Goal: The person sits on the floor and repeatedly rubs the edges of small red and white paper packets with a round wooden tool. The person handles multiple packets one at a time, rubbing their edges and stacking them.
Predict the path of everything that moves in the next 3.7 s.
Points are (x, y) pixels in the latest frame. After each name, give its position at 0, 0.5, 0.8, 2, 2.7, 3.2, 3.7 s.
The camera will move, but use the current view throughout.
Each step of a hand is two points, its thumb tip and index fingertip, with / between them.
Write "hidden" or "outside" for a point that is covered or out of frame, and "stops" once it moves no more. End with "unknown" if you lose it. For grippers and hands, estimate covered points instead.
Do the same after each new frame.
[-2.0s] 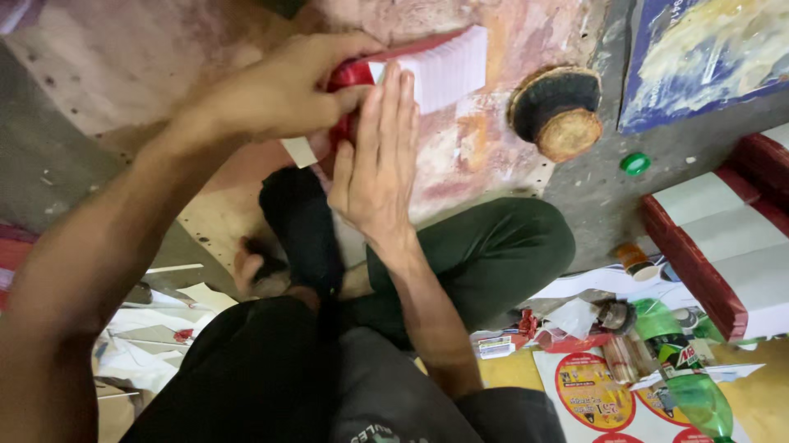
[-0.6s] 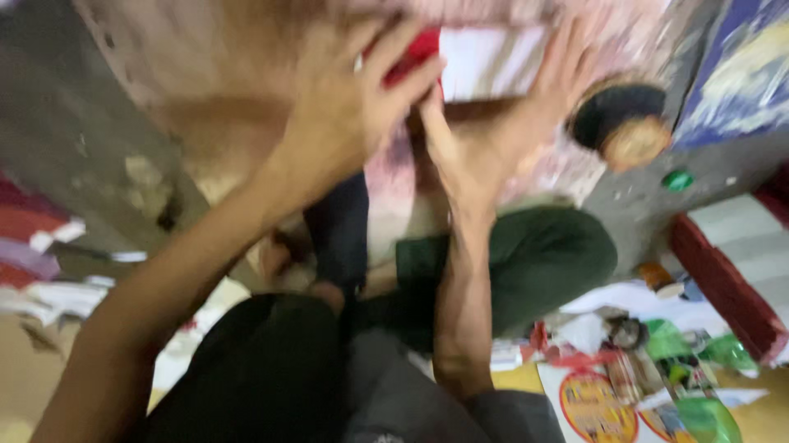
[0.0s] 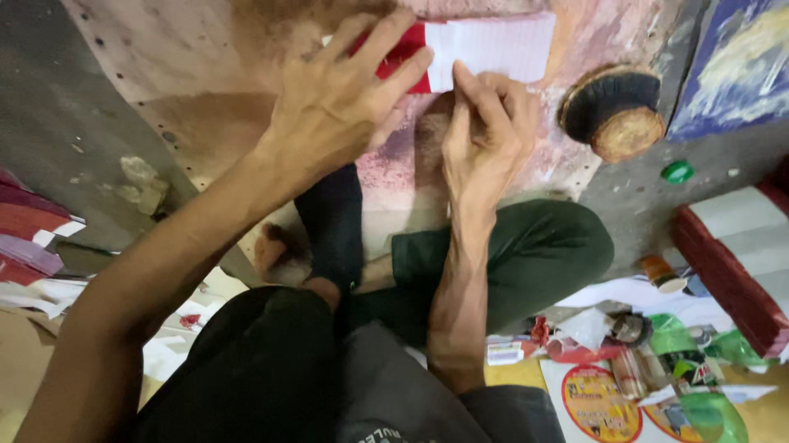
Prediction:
left hand: (400, 102)/(412, 57) (389, 100)/(411, 55) (392, 104)/(412, 62) (389, 95)/(411, 61) (372, 81)/(385, 35) (372, 55)/(348, 35) (379, 59)/(351, 41)
right hand: (459, 87)/(462, 68) (452, 84)/(458, 63) (450, 89)/(458, 66) (440, 99)/(456, 75) (423, 90)/(430, 82) (421, 83)/(429, 84) (420, 83)/(428, 84)

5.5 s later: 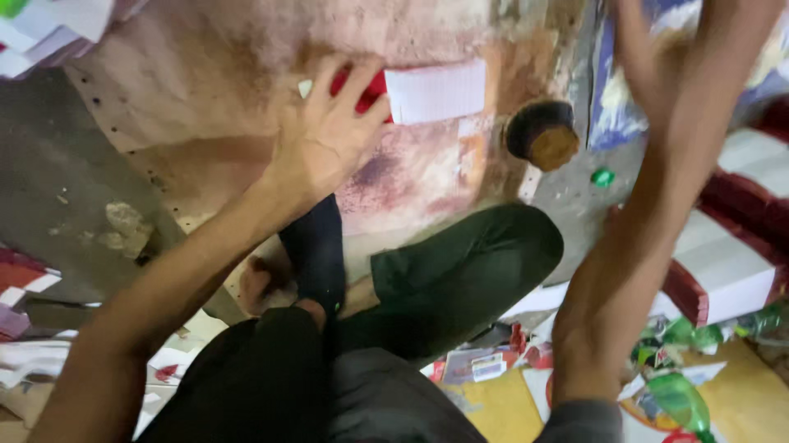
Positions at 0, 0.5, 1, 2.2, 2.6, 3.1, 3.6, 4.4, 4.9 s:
stack of red and white paper packets: (401, 95) (396, 91) (398, 89) (396, 96) (402, 90) (381, 97) (390, 96) (393, 89) (381, 93)
round black wooden tool: (544, 135) (688, 146) (577, 147) (480, 90) (503, 151) (437, 77) (500, 75) (464, 115) (429, 77)
left hand: (370, 136)/(381, 100) (372, 130)/(368, 105) (376, 126)/(371, 72) (381, 130)/(364, 64) (383, 127)/(361, 60) (380, 127)/(361, 64) (377, 128)/(360, 64) (382, 116)/(407, 98) (383, 130)/(354, 60)
right hand: (636, 49)/(704, 12) (680, 144)/(705, 134) (543, 133)/(571, 111) (449, 101)/(487, 71) (469, 148)/(479, 116) (417, 100)/(456, 70) (481, 98)/(508, 69) (472, 118)/(517, 100) (420, 95)/(459, 59)

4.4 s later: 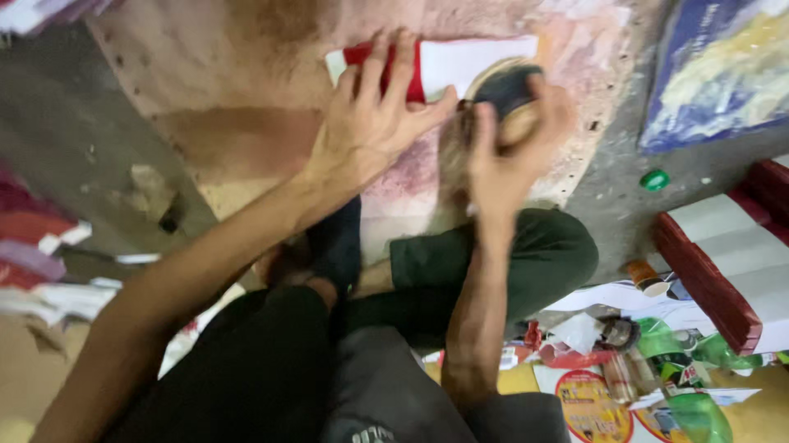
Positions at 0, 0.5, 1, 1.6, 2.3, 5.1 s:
stack of red and white paper packets: (432, 69) (418, 73) (436, 70) (446, 66) (449, 74) hidden
round black wooden tool: (509, 103) (477, 59) (639, 126) (677, 101) stops
left hand: (417, 97)/(446, 80) (417, 113)/(392, 34) (408, 114)/(405, 71) (396, 81)/(412, 30) (390, 92)/(403, 59) outside
right hand: (517, 107)/(572, 89) (461, 77)/(510, 38) (610, 121)/(668, 109) (549, 103)/(533, 44) (433, 120)/(527, 54) (85, 142)/(47, 86)

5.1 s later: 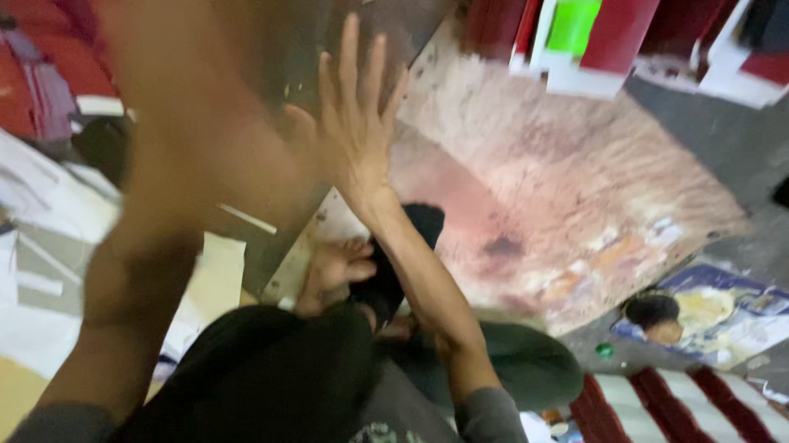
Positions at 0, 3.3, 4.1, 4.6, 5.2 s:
stack of red and white paper packets: hidden (557, 232) (499, 226) (493, 231) (501, 240)
left hand: (307, 44)/outside (463, 159)/(479, 141) (473, 219)/(501, 201) (472, 223)/(504, 215) (489, 240)/(496, 214)
right hand: (304, 88)/(327, 38) (550, 252)/(585, 234) (492, 225)/(560, 228) (480, 230)/(542, 230) (482, 251)/(503, 242)

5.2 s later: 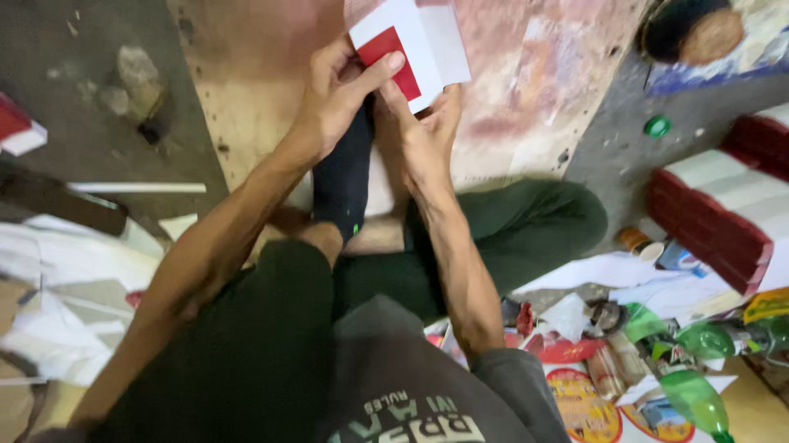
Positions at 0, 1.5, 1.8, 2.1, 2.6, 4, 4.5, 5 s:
round black wooden tool: (695, 30) (695, 30) (695, 30) (695, 30) (695, 30) (676, 95) (652, 82) (492, 86)
stack of red and white paper packets: (409, 52) (429, 90) (452, 85) (453, 88) (451, 69) (446, 70) (445, 70) (441, 64)
left hand: (392, 58)/(378, 20) (408, 108)/(409, 79) (431, 98)/(434, 65) (432, 103)/(437, 65) (400, 124)/(442, 92) (434, 115)/(447, 85) (432, 109)/(449, 59) (424, 110)/(430, 28)
right hand: (396, 79)/(421, 55) (428, 108)/(434, 112) (446, 104)/(478, 99) (446, 99)/(472, 93) (449, 87)/(509, 62) (687, 63)/(738, 57) (627, 76)/(674, 62) (485, 92)/(521, 61)

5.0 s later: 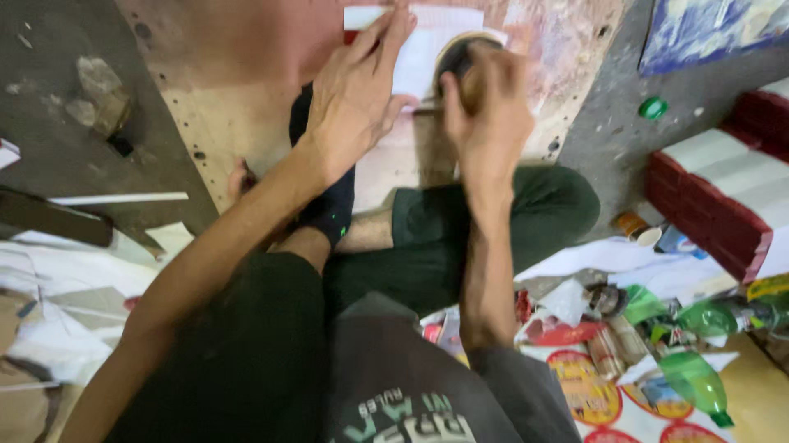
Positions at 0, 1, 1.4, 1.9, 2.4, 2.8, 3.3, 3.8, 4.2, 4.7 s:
round black wooden tool: (473, 74) (505, 72) (527, 92) (448, 58) (455, 98) (495, 37) (512, 80) (505, 89) (526, 67) (470, 88)
left hand: (405, 101)/(403, 14) (396, 107)/(430, 71) (391, 103)/(439, 59) (389, 86)/(403, 12) (387, 85)/(403, 10) (402, 97)/(439, 71) (402, 105)/(434, 77) (400, 103)/(435, 72) (395, 101)/(437, 64) (398, 98)/(407, 5)
right hand: (465, 82)/(501, 47) (485, 77)/(517, 52) (506, 97)/(534, 70) (430, 64)/(466, 38) (434, 74)/(464, 40) (468, 57)/(503, 30) (491, 75)/(520, 53) (506, 88)/(558, 72) (504, 61)/(560, 45) (447, 87)/(498, 67)

